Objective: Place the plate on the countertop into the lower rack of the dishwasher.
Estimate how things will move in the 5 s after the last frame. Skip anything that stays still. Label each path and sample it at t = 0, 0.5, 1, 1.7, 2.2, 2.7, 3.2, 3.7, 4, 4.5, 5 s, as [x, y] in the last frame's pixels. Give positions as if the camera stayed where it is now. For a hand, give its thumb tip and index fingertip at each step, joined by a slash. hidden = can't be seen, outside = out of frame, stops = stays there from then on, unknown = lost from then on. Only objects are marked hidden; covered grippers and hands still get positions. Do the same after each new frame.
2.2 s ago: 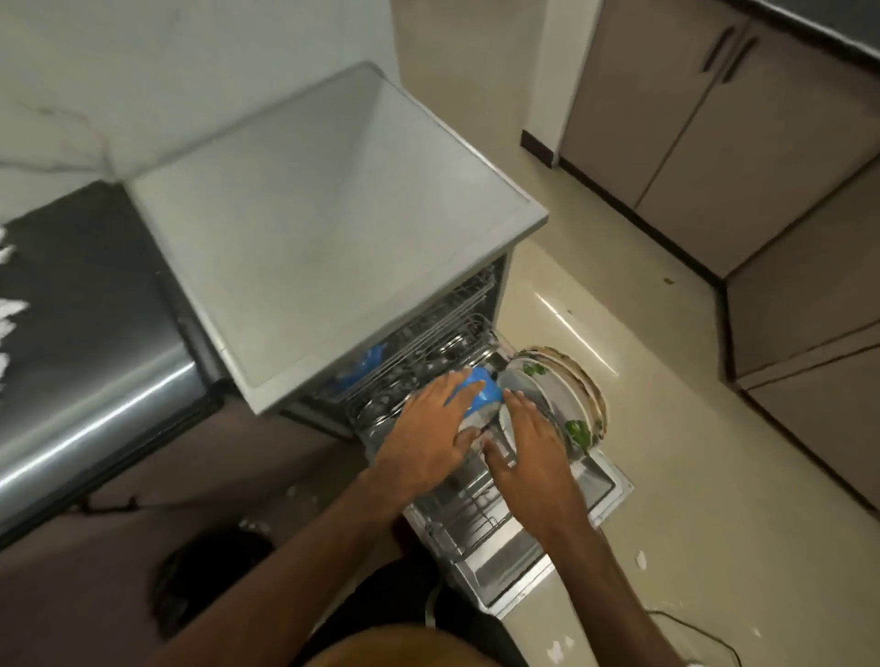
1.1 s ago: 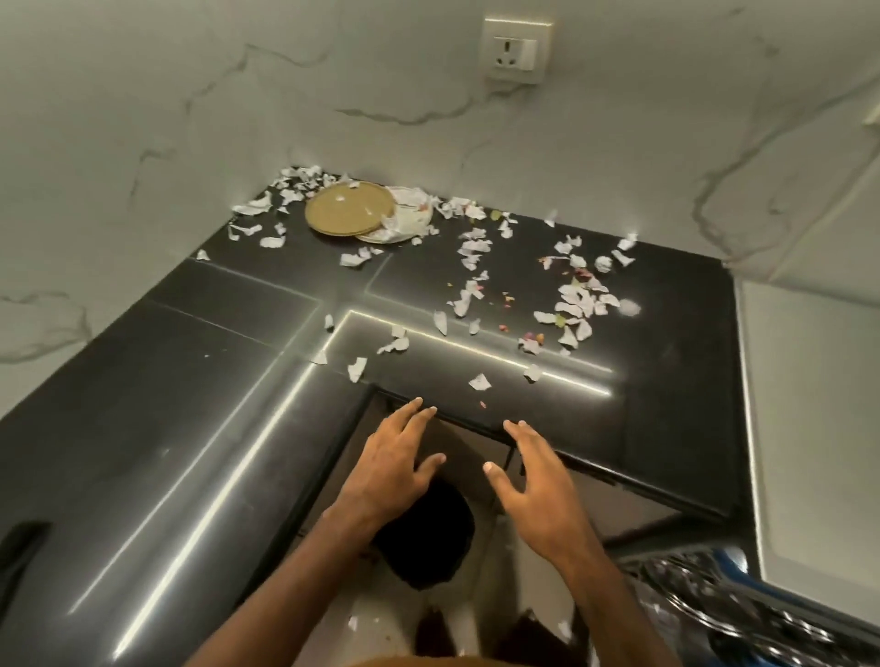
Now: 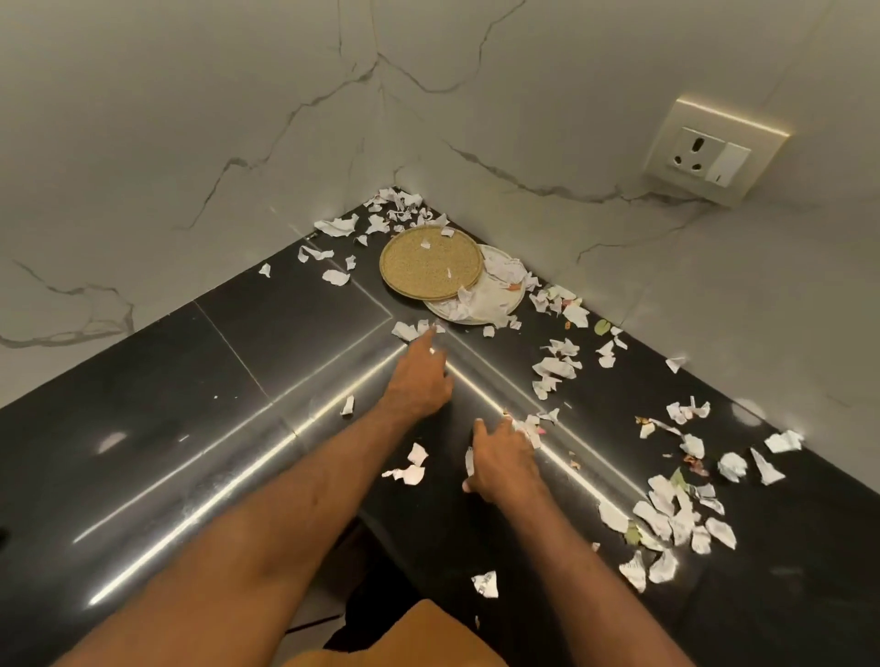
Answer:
tan speckled plate: [430, 263] [430, 263] [434, 275] [482, 387] [498, 541] outside outside outside outside outside outside
left hand: [451, 376]/[442, 352] [428, 332]/[421, 337] [435, 318]/[445, 299] [469, 463]/[496, 456] [507, 634]/[553, 590] outside/[580, 656] outside outside outside outside outside
right hand: [471, 484]/[483, 415] [476, 472]/[486, 415] [488, 467]/[495, 418] [572, 424]/[533, 420] [565, 594]/[540, 583] outside outside outside outside outside outside

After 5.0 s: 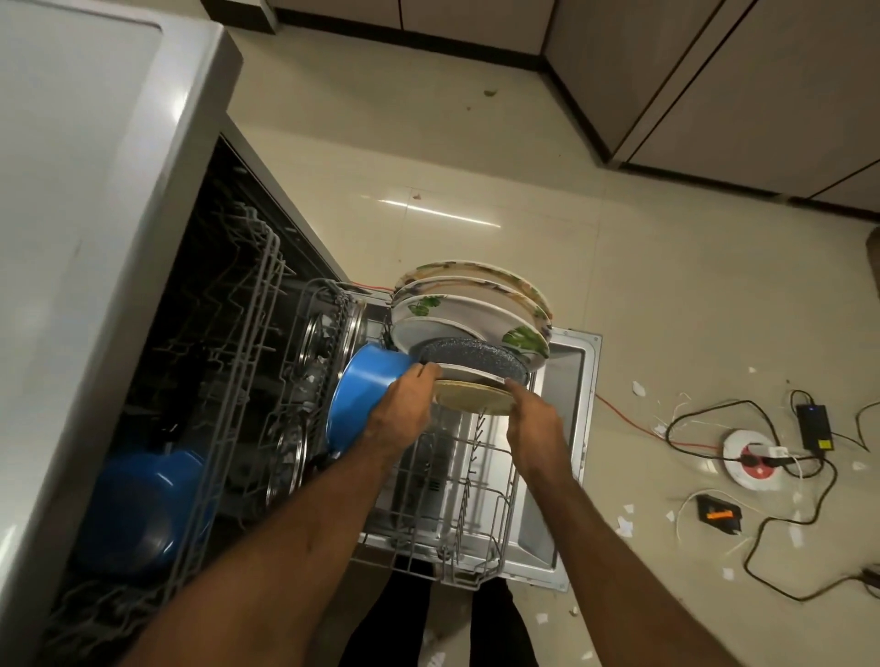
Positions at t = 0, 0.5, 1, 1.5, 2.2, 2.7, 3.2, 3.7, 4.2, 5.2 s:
left hand: [424, 398]/[438, 377] [443, 437]/[442, 383] outside unknown
right hand: [512, 398]/[499, 386] [483, 447]/[478, 382] outside outside unknown

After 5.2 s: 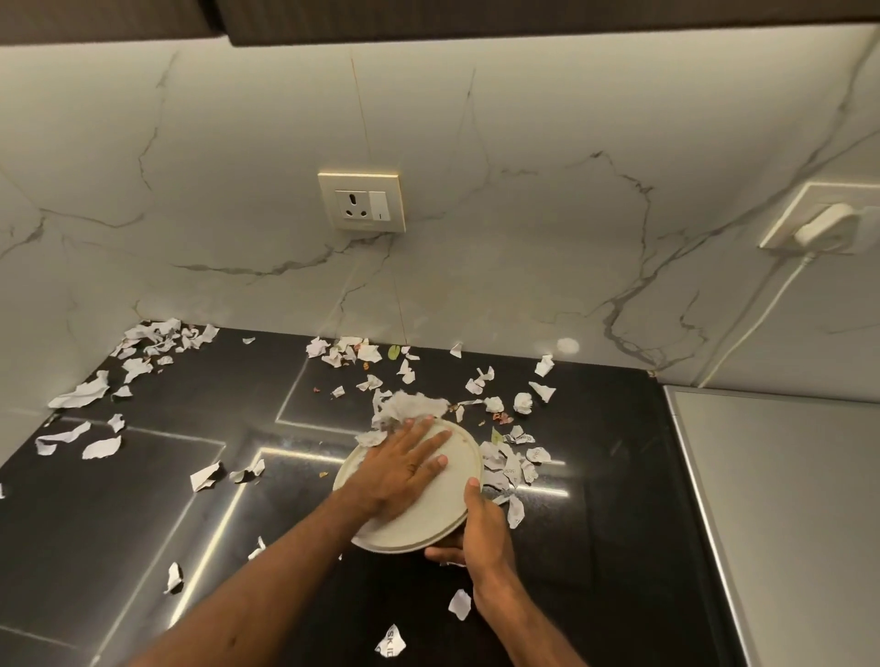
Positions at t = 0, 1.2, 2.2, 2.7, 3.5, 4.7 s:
off-white plate: [408, 485] [415, 484] [436, 568] outside outside outside
left hand: [441, 458]/[449, 426] [337, 466]/[362, 473] [365, 533]/[378, 536] outside outside unknown
right hand: [471, 479]/[450, 493] [403, 462]/[425, 415] [520, 579]/[526, 556] outside unknown

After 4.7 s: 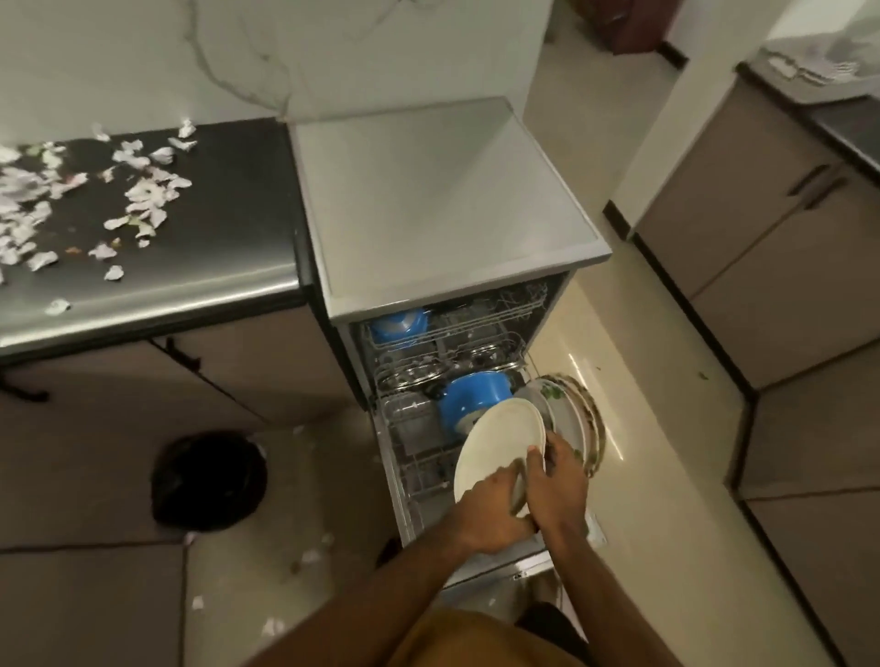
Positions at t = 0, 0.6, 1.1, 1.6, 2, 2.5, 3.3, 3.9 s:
off-white plate: [499, 455] [457, 447] [417, 471] [420, 485] [419, 480] [385, 349] stops
lower wire dishwasher rack: [461, 447] [461, 447] [461, 447] [461, 447] [461, 447] [461, 447] [471, 431] [462, 409]
left hand: [539, 513]/[520, 463] [503, 477]/[480, 455] [458, 477]/[440, 477] [444, 484]/[427, 477] [438, 482]/[415, 475] [517, 547]/[501, 508] [518, 542]/[490, 508] [508, 510]/[477, 479]
right hand: [534, 447]/[540, 429] [539, 459]/[529, 442] [529, 495]/[521, 484] [524, 503]/[518, 495] [517, 508]/[512, 497] [537, 534]/[521, 496] [537, 540]/[526, 494] [521, 511]/[513, 463]

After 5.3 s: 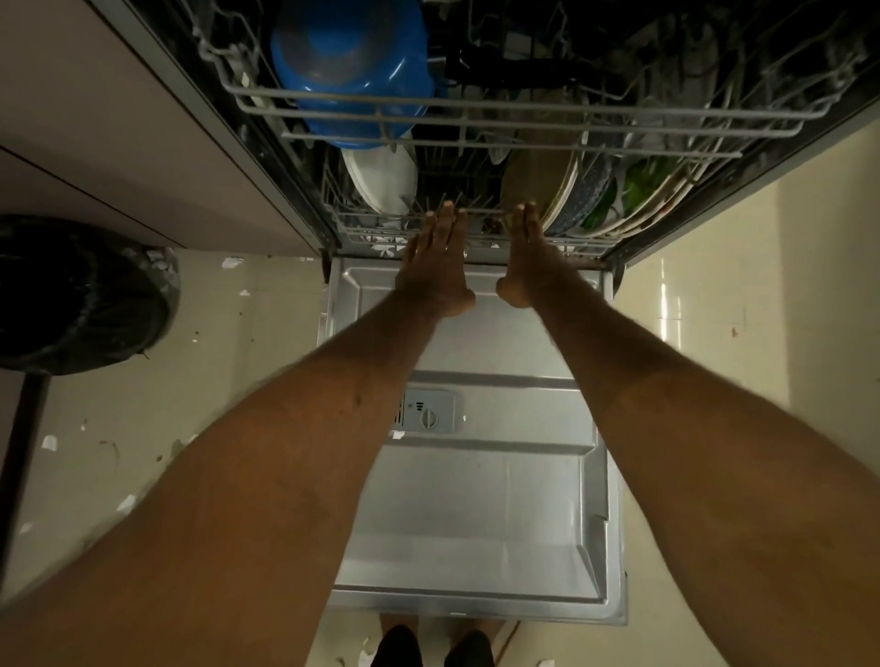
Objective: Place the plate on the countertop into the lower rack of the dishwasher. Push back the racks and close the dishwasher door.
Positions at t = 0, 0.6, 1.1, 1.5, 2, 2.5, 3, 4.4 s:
steel dishwasher door: [470, 426] [470, 426] [460, 418] [463, 441] [493, 507] [590, 267] [554, 127] [581, 34]
left hand: [467, 299]/[456, 210] [443, 543]/[401, 489] [353, 612]/[402, 595] [348, 642]/[389, 618] outside [497, 283]/[382, 312] outside unknown
right hand: [509, 293]/[521, 209] [508, 562]/[538, 500] [475, 652]/[485, 585] outside/[484, 599] outside/[529, 661] unknown

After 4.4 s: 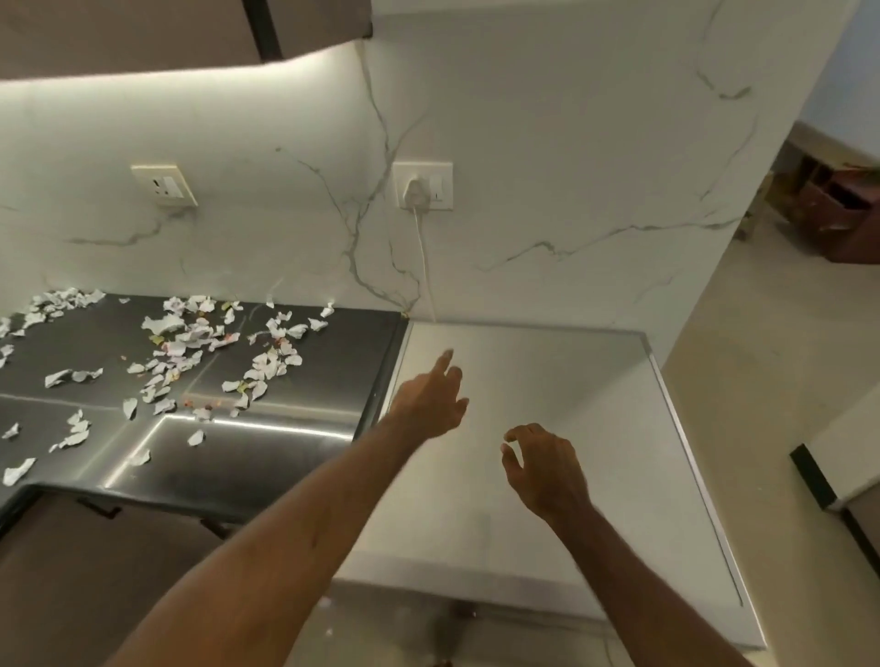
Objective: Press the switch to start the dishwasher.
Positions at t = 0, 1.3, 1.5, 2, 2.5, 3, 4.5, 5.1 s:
left hand: [466, 401]/[455, 372] [452, 425]/[444, 387] [442, 475]/[434, 433] [433, 657]/[411, 585] outside/[380, 596] outside/[377, 588] outside/[395, 594] outside/[400, 594]
right hand: [507, 446]/[509, 439] [486, 456]/[504, 421] [482, 485]/[500, 439] [493, 583]/[493, 516] [507, 603]/[491, 524] [500, 611]/[491, 524] [497, 615]/[492, 527] [493, 614]/[492, 528]

